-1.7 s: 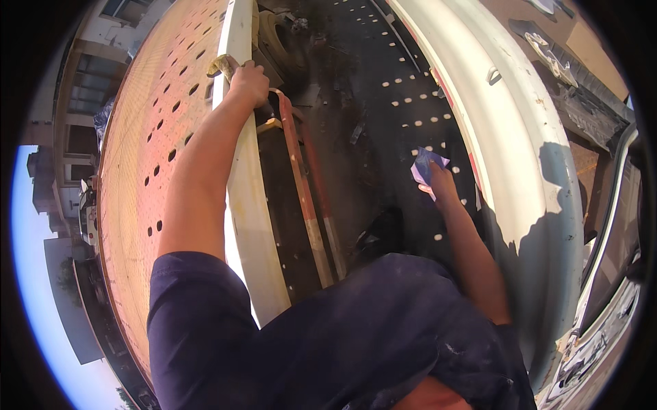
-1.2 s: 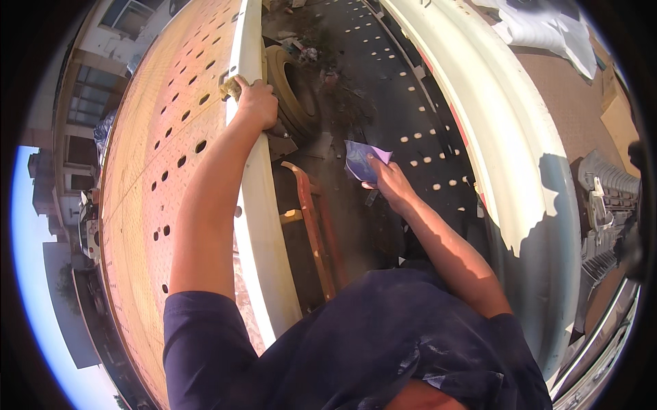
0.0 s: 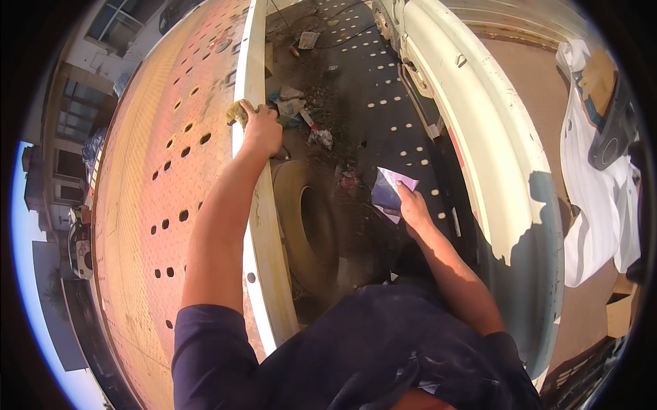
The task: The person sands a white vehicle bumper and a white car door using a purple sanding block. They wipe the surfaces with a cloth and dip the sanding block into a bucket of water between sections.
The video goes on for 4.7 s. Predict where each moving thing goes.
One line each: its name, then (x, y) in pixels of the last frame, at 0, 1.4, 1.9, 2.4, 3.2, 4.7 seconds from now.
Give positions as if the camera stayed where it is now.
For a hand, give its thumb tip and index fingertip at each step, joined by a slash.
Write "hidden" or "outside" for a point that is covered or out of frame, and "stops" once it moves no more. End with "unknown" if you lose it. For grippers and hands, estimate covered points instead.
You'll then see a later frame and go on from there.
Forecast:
purple sandpaper sheet: (391, 193) (357, 29) (355, 11) outside outside outside
yellow and gray cloth: (238, 113) (259, 3) outside outside outside outside
left hand: (273, 136)/(271, 130) (273, 11)/(273, 12) outside outside outside outside
right hand: (398, 180)/(387, 188) (360, 21)/(359, 28) (357, 5)/(356, 11) outside outside outside

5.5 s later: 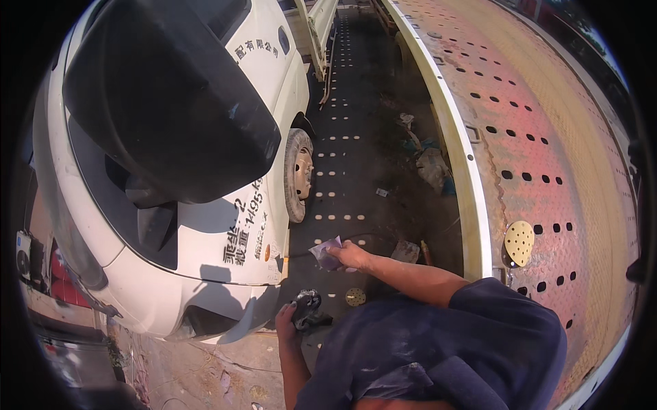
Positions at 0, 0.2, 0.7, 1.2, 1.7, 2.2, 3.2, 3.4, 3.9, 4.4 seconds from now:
purple sandpaper sheet: (327, 253) (328, 242) (321, 163) (327, 118) (347, 45) (334, 37) (341, 20) (340, 17) (348, 6) outside
yellow and gray cloth: (309, 310) (313, 287) (336, 191) (340, 139) (355, 58) (368, 13) outside outside outside outside
left hand: (291, 305)/(298, 299) (307, 282)/(304, 268) (328, 183)/(328, 176) (327, 128)/(331, 128) (346, 52)/(348, 53) (332, 41)/(331, 43) (339, 21)/(339, 23) (338, 18)/(339, 19) (346, 7)/(346, 8) outside
right hand: (326, 247)/(327, 255) (324, 236)/(325, 244) (320, 155)/(316, 165) (353, 107)/(354, 117) (352, 57)/(352, 57) (366, 11)/(368, 12) outside outside outside outside

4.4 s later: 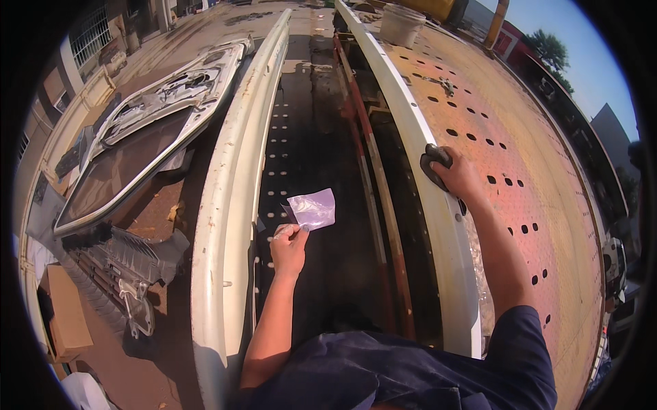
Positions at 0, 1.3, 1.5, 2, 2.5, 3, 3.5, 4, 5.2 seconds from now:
purple sandpaper sheet: (312, 209) (327, 64) (324, 51) (328, 40) (320, 46) (290, 56) (295, 56) (308, 59) (294, 59)
yellow and gray cloth: (436, 165) (367, 36) (362, 29) (353, 18) (348, 12) (342, 4) (342, 5) (368, 0) hidden
dirty white plastic bucket: (401, 26) (401, 26) (401, 26) (401, 26) (401, 26) (401, 26) (401, 26) (401, 26) (396, 9)
left hand: (305, 229)/(301, 231) (322, 66)/(320, 69) (320, 54)/(318, 57) (322, 42)/(321, 45) (315, 46)/(314, 49) (286, 56)/(286, 58) (290, 56)/(290, 58) (303, 58)/(302, 59) (290, 58)/(287, 60)
right hand: (435, 166)/(442, 150) (366, 34)/(372, 34) (361, 27)/(367, 28) (353, 17)/(359, 18) (349, 11)/(354, 12) (343, 3)/(347, 5) (343, 4)/(346, 5) outside (398, 10)/(401, 7)

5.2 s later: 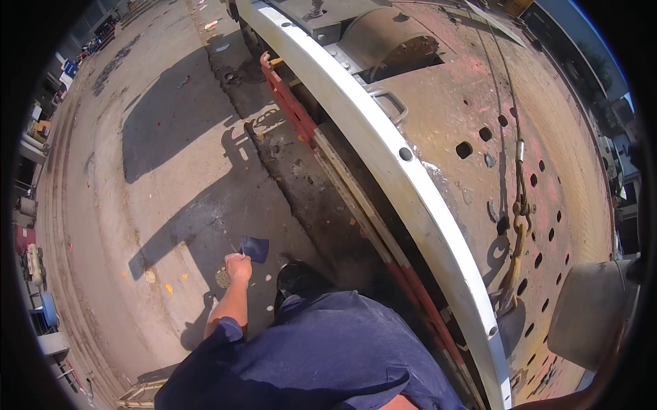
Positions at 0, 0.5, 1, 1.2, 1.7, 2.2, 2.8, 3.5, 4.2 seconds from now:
purple sandpaper sheet: (254, 249) (179, 247) (151, 298) (152, 295) (128, 292) (99, 323) (93, 375) outside outside
dirty white plastic bucket: (589, 313) (192, 50) (123, 214) (122, 235) (113, 258) (87, 297) (87, 351) (109, 393) outside
left hand: (247, 258)/(245, 260) (163, 242)/(167, 243) (139, 301)/(132, 308) (142, 305)/(143, 299) (116, 287)/(126, 289) (92, 318)/(99, 321) (88, 364)/(94, 368) (106, 406)/outside outside
right hand: (588, 314)/(598, 310) (194, 123)/(177, 68) (137, 222)/(128, 211) (133, 236)/(126, 227) (110, 259)/(104, 253) (83, 295)/(79, 290) (72, 323)/(72, 322) (101, 380)/(104, 382) outside

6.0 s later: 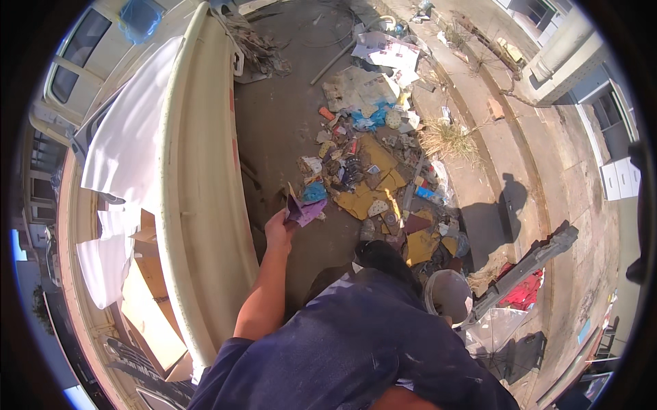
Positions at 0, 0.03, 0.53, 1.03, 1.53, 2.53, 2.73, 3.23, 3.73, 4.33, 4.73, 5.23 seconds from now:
purple sandpaper sheet: (305, 208) (302, 200) (297, 105) (269, 56) (268, 49) (260, 33) (266, 38) (274, 52) (266, 45) (273, 36) (269, 36) (274, 24)
dirty white plastic bucket: (448, 296) (448, 291) (444, 166) (407, 77) (374, 32) (277, 36) (277, 47) (284, 56) stops
left hand: (289, 213)/(296, 209) (284, 203)/(292, 201) (292, 109)/(295, 110) (264, 55)/(266, 56) (256, 47)/(254, 52) (254, 34)/(254, 38) (261, 39)/(261, 42) (273, 52)/(273, 53) (263, 47)/(262, 48) (267, 43)/(265, 38) (271, 44)/(264, 44) (297, 66)/(291, 65)
right hand: (429, 320)/(437, 321) (429, 313)/(437, 314) (446, 190)/(443, 191) (395, 87)/(406, 88) (380, 38)/(382, 43) (289, 31)/(292, 33) (288, 40)/(290, 42) (288, 50)/(287, 51) (268, 40)/(265, 42) (266, 30)/(266, 35) (267, 32)/(266, 34) (273, 20)/(273, 22)

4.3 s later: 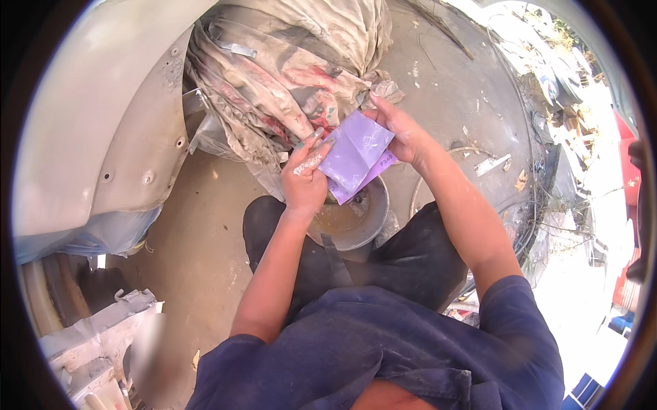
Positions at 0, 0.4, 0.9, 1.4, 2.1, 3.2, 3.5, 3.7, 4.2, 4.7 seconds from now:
purple sandpaper sheet: (356, 154) (350, 135) (411, 101) (401, 103) (358, 59) outside outside (134, 26) (155, 16) outside
yellow and gray cloth: (343, 193) (343, 193) (339, 195) (356, 214) (201, 5) hidden hidden hidden hidden hidden
left hand: (312, 162)/(324, 140) (327, 167)/(316, 141) (348, 219)/(349, 192) (346, 222)/(349, 206) (134, 16)/outside unknown
right hand: (361, 101)/(345, 116) (359, 116)/(353, 108) (422, 90)/(417, 86) (407, 90)/(403, 87) (364, 68)/(364, 45) (190, 33)/outside (188, 28)/outside (147, 49)/(120, 6) (162, 37)/outside (188, 29)/outside

